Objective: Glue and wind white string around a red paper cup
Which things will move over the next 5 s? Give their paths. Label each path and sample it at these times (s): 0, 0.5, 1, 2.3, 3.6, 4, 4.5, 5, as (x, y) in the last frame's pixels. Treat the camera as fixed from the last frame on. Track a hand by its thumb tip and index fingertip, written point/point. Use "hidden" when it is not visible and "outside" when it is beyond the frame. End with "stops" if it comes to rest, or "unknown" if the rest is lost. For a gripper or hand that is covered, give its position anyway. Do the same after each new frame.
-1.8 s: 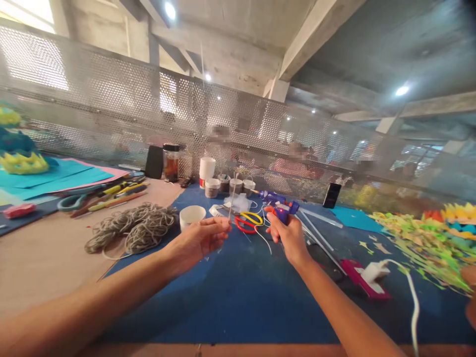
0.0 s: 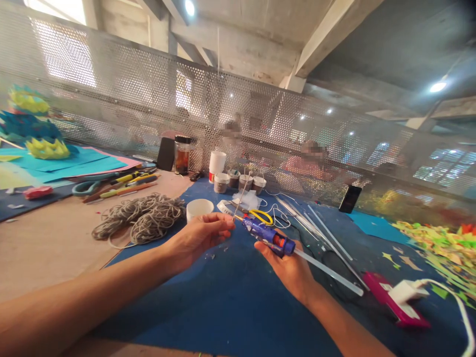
right hand: (257, 244)/(259, 241) (258, 244)/(260, 244) (256, 246)/(261, 248) (257, 245)/(262, 251) (257, 244)/(260, 247) (257, 245)/(257, 243) (257, 245)/(259, 247) (257, 246)/(259, 248)

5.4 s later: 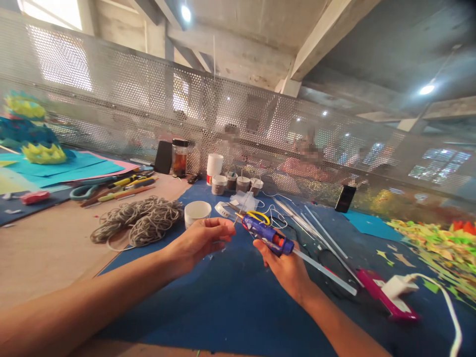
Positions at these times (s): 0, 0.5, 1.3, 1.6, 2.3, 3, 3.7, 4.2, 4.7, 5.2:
left hand: (236, 228)/(233, 230) (235, 225)/(231, 224) (235, 225)/(227, 223) (235, 226)/(228, 223) (235, 228)/(229, 224) (235, 224)/(228, 222) (235, 228)/(228, 226) stops

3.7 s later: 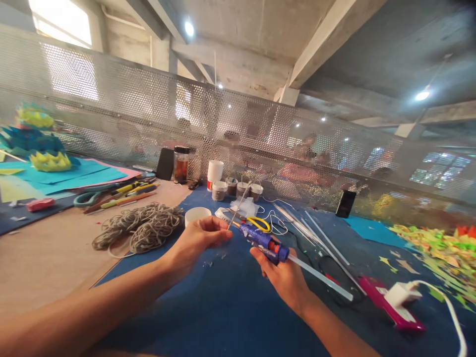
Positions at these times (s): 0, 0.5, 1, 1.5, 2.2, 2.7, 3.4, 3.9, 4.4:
right hand: (254, 250)/(257, 255) (254, 253)/(258, 257) (260, 244)/(263, 257) (256, 247)/(261, 261) (254, 248)/(256, 258) (257, 248)/(260, 255) (260, 244)/(262, 256) (259, 244)/(258, 239) (259, 244)/(258, 238)

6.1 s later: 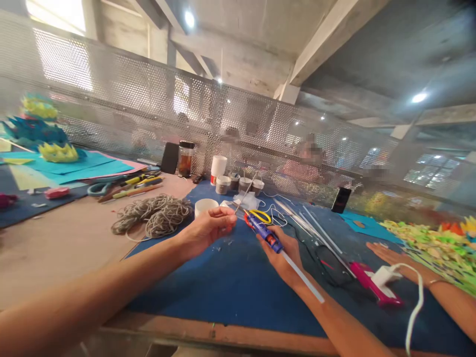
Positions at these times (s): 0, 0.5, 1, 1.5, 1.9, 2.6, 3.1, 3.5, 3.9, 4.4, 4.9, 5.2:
blue hot glue gun: (265, 232) (267, 239) (266, 238) (264, 238) (267, 236) (251, 251) (245, 254) (245, 256) stops
thin pale stick: (246, 193) (247, 197) (247, 196) (248, 201) (250, 200) (244, 198) (251, 200) (256, 208) (258, 217) (258, 210) (256, 217) (254, 221)
left hand: (238, 218)/(233, 216) (240, 222)/(235, 218) (241, 222)/(232, 219) (242, 224)/(231, 222) (242, 224)/(230, 220) (235, 217)/(225, 215) (236, 221)/(226, 219) (240, 226)/(229, 223) (242, 234)/(232, 231) stops
right hand: (260, 238)/(263, 235) (259, 242)/(263, 240) (258, 242)/(262, 242) (258, 243)/(260, 241) (258, 241)/(262, 239) (258, 261)/(251, 246) (261, 264)/(249, 250) (262, 264)/(249, 249) (261, 263)/(249, 249) (261, 256)/(250, 246) (264, 226)/(256, 215) (263, 224)/(257, 218)

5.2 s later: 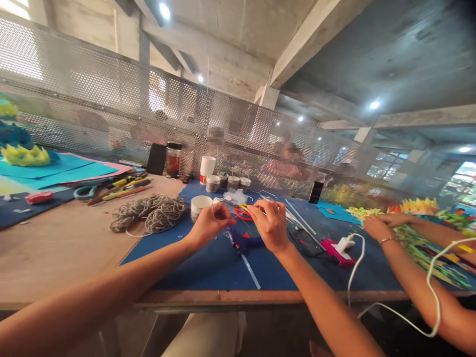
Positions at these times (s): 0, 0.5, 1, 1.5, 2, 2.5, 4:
thin pale stick: (245, 210) (241, 207) (239, 207) (237, 207) (237, 206) (236, 206) (235, 203)
left hand: (238, 221)/(228, 219) (234, 211)/(229, 209) (233, 209)/(230, 212) (232, 208)/(229, 210) (232, 207)/(228, 210) stops
right hand: (253, 212)/(247, 208) (252, 207)/(247, 207) (250, 207)/(246, 207) (247, 207)/(247, 208) (247, 205)/(246, 207) stops

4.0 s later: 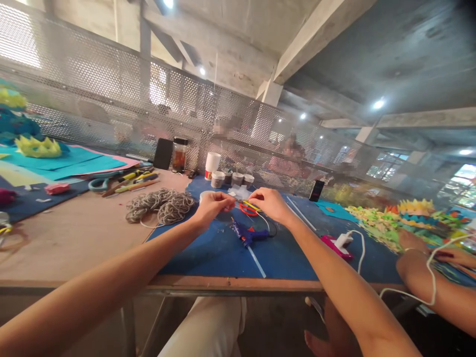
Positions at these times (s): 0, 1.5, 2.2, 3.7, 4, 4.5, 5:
right hand: (250, 201)/(249, 202) (249, 195)/(248, 198) (249, 192)/(248, 194) (247, 190)/(244, 190) (249, 191)/(246, 194) stops

